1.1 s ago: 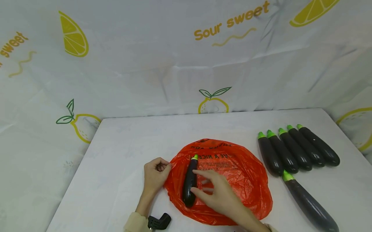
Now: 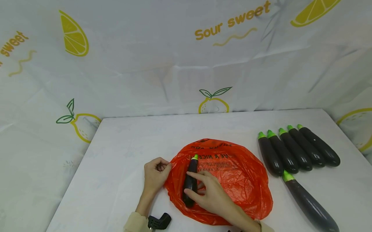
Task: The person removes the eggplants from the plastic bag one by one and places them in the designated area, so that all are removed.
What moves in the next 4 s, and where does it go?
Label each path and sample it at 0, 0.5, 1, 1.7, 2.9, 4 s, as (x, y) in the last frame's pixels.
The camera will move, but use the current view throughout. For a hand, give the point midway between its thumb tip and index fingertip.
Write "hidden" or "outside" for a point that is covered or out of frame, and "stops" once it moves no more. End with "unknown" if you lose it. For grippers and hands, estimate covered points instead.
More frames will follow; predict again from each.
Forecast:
dark purple eggplant with green stem: (191, 181) (192, 181) (196, 179) (199, 178) (225, 174) (271, 175)
right hand: (189, 183) (189, 182) (196, 179) (200, 179) (228, 177) (274, 181)

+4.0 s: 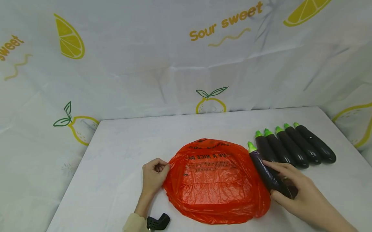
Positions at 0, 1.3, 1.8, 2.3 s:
dark purple eggplant with green stem: (268, 173) (328, 195) (327, 197) hidden
right hand: (271, 179) (332, 195) (333, 201) unknown

